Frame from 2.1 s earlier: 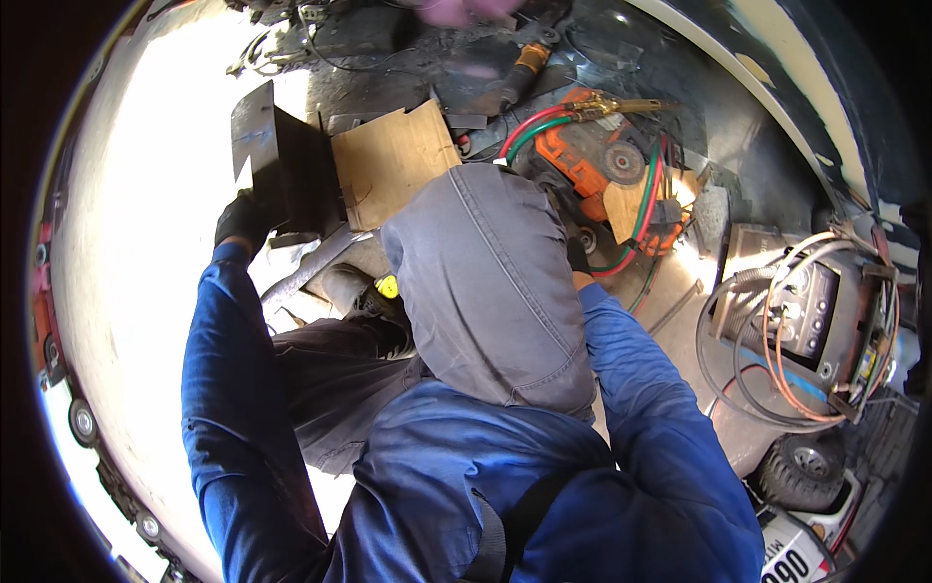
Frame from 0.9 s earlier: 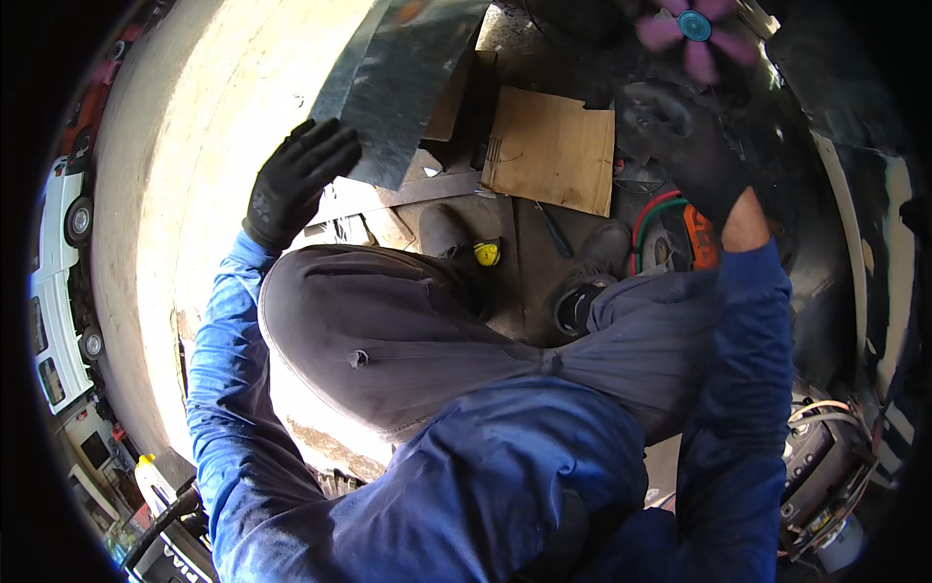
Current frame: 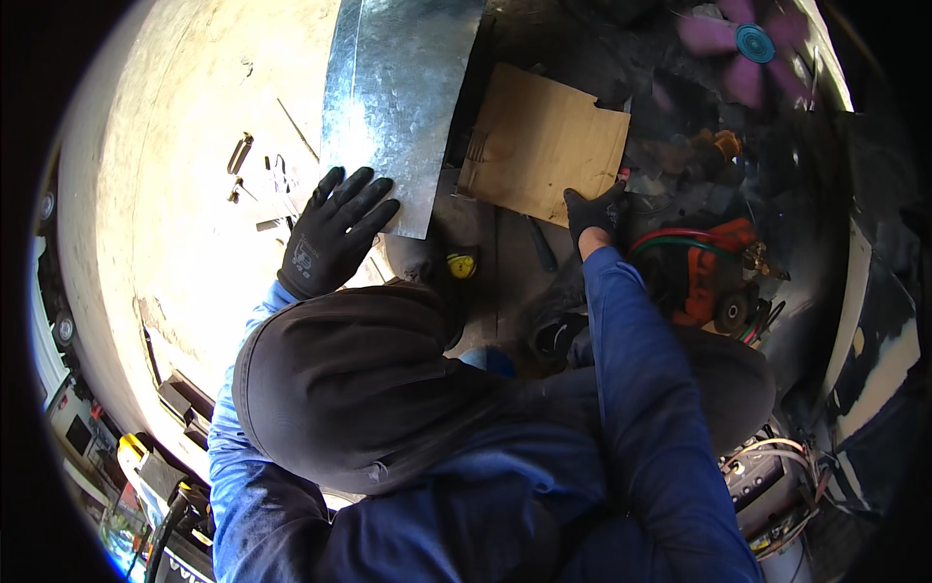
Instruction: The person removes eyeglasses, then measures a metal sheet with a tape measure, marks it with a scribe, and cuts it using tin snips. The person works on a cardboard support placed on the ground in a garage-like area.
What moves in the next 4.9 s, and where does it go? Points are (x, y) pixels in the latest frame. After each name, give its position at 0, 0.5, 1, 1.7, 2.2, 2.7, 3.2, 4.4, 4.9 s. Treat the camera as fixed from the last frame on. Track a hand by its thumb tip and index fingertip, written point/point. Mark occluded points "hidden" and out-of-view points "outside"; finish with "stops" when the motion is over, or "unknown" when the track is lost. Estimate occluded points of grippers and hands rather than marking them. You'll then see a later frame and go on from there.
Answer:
galvanized metal sheet: (396, 102) (391, 101) (388, 110) (388, 110) (388, 110) (388, 110) (388, 110) (428, 30) (402, 32)
brown cardboard piece: (545, 146) (615, 79) (576, 47) stops
tin snips with teal handles: hidden (521, 192) (521, 192) (511, 211) (505, 225) (338, 280) (442, 158) (465, 195) (512, 238)
left hand: (365, 229)/(392, 199) (370, 232)/(386, 200) (376, 249)/(350, 199) (311, 240)/(340, 248) (133, 373)/(188, 185) (382, 244)/(393, 179) (333, 215)/(358, 195) (226, 92)/(248, 76) (231, 82)/(256, 74)
right hand: (568, 193)/(624, 183) (649, 121)/(654, 108) (541, 199)/(544, 147) (557, 254)/(569, 210) (611, 328)/(588, 246) (460, 344)/(444, 197) (465, 278)/(470, 141) (495, 303)/(494, 157) (511, 325)/(503, 264)

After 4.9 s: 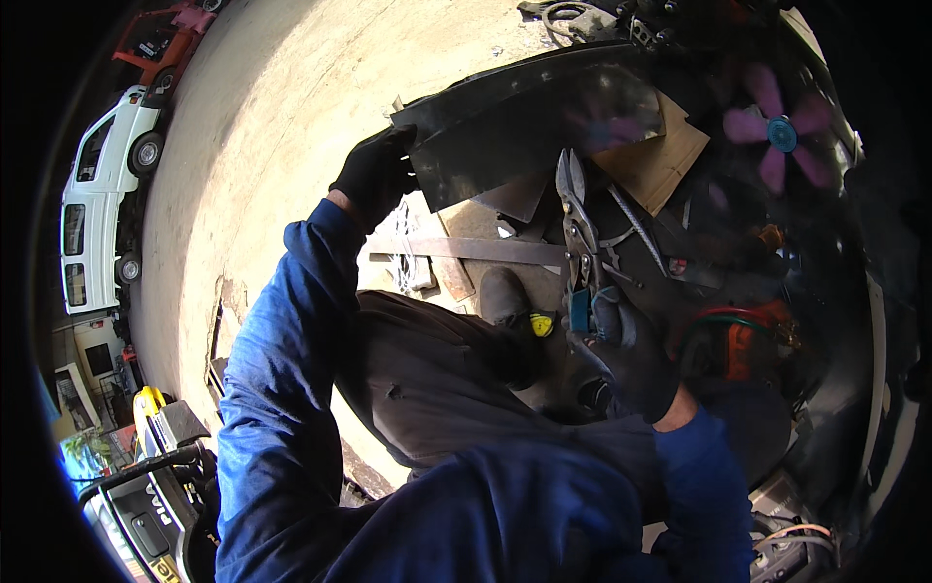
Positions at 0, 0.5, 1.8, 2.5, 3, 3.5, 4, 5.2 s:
galvanized metal sheet: (527, 128) (520, 139) (511, 130) (508, 142) stops
tin snips with teal handles: (581, 245) (495, 299) (502, 293) (496, 281) stops
left hand: (405, 127)/(421, 128) (421, 186)/(434, 185) (425, 175)/(437, 183) stops
right hand: (574, 337)/(574, 295) (504, 364)/(504, 321) (521, 346)/(512, 293) (515, 330)/(509, 278) (507, 323)/(511, 277) (505, 328)/(505, 292) (508, 323)/(510, 279) (509, 320)/(516, 283)

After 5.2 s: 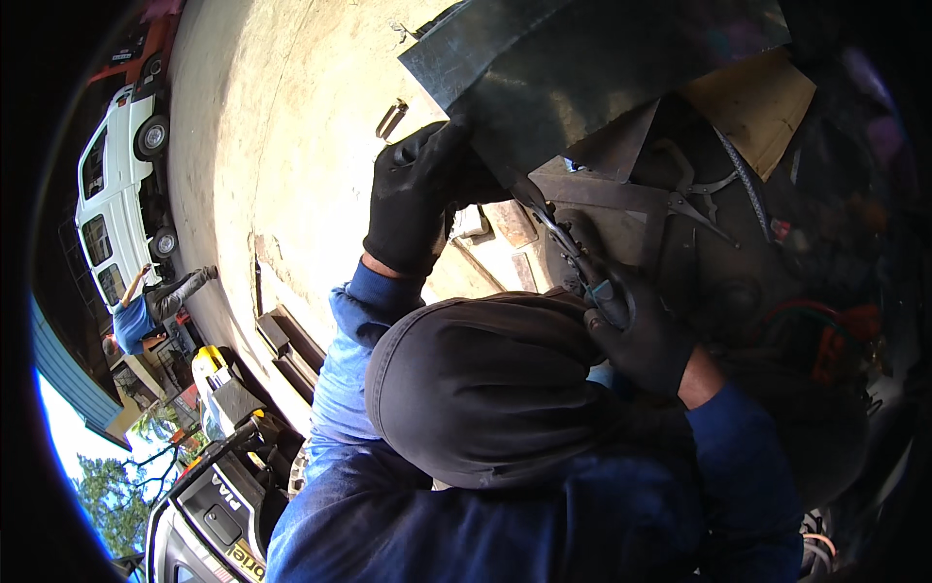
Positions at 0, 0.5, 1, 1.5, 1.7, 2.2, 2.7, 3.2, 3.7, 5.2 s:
galvanized metal sheet: (594, 64) (596, 58) (601, 47) (608, 45) (607, 43) (609, 41) (609, 41) (610, 45) (612, 38) (616, 31)
tin snips with teal handles: (568, 251) (563, 240) (560, 231) (563, 227) (562, 226) (566, 220) (566, 220) (571, 222) (574, 217) (581, 208)
left hand: (457, 129)/(477, 136) (451, 125)/(476, 139) (440, 113)/(477, 120) (446, 123)/(476, 130) (446, 113)/(476, 127) (455, 115)/(471, 96) (453, 114)/(476, 110) (457, 112)/(481, 129) stops
right hand: (590, 319)/(599, 258) (586, 312)/(593, 260) (584, 308)/(589, 241) (593, 300)/(590, 240) (594, 297)/(593, 239) (594, 295)/(596, 236) (589, 293)/(593, 242) (596, 288)/(603, 234) (598, 288)/(594, 236) (605, 271)/(605, 235)

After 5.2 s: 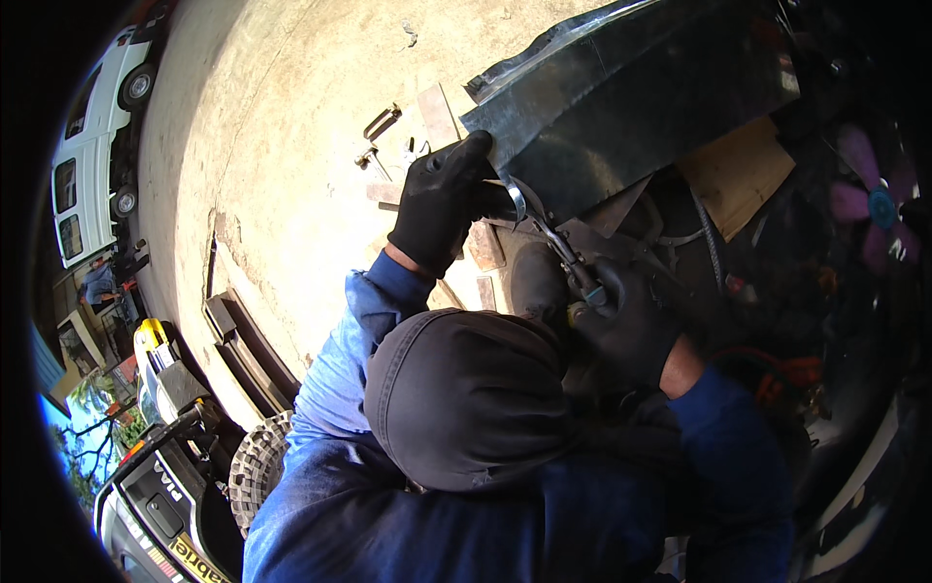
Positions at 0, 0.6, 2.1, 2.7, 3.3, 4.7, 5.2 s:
galvanized metal sheet: (638, 102) (639, 99) (639, 119) (650, 133) (633, 120) (637, 126) (633, 139)
tin snips with teal handles: (564, 251) (563, 248) (574, 263) (559, 270) (559, 266) (560, 273) (561, 275)
left hand: (476, 138)/(492, 166) (490, 176)/(493, 144) (484, 187)/(494, 146) (488, 210)/(482, 152) (478, 168)/(474, 112) (484, 181)/(480, 113) (483, 157)/(458, 106)
right hand: (577, 311)/(580, 277) (578, 311)/(581, 287) (593, 335)/(589, 306) (586, 328)/(591, 300) (588, 334)/(593, 304) (583, 346)/(588, 312) (586, 342)/(592, 336)

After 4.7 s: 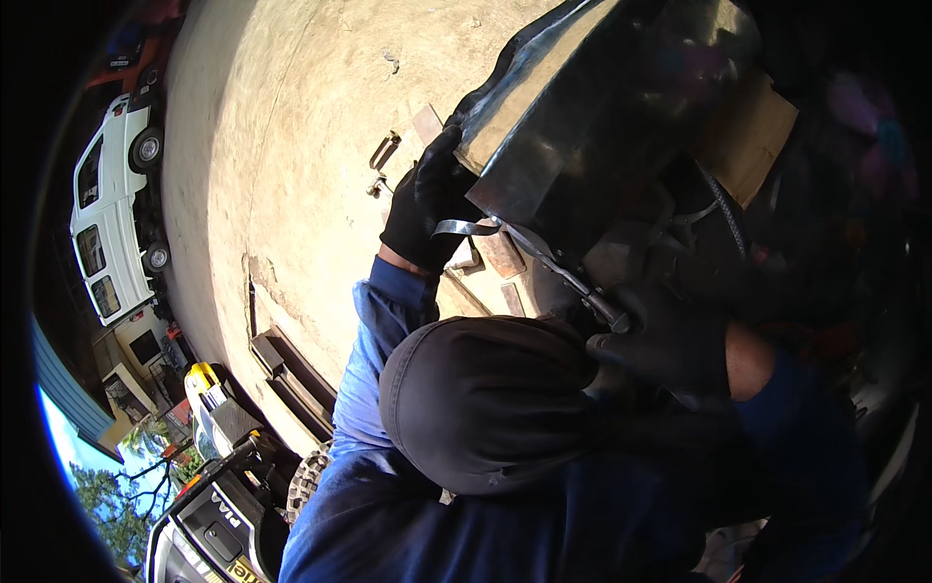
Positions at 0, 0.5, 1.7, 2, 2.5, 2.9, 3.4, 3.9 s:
galvanized metal sheet: (604, 109) (604, 124) (594, 110) (596, 106) (599, 105) (604, 110) (621, 119) (621, 119)
tin snips with teal handles: (564, 273) (561, 275) (555, 265) (551, 260) (543, 256) (535, 253) (606, 297) (693, 289)
thin curled metal strip: (462, 227) (462, 227) (462, 227) (462, 227) (462, 227) (462, 227) (449, 258) hidden
left hand: (478, 195)/(457, 130) (468, 173)/(440, 127) (474, 197)/(465, 134) (477, 199)/(471, 135) (471, 189)/(466, 135) (482, 179)/(472, 135) (427, 175)/(477, 179) (495, 244)/(504, 244)
right hand: (593, 344)/(601, 307) (591, 340)/(606, 332) (584, 324)/(598, 285) (574, 330)/(589, 291) (570, 322)/(589, 279) (565, 315)/(584, 291) (636, 352)/(645, 324) (687, 341)/(697, 315)

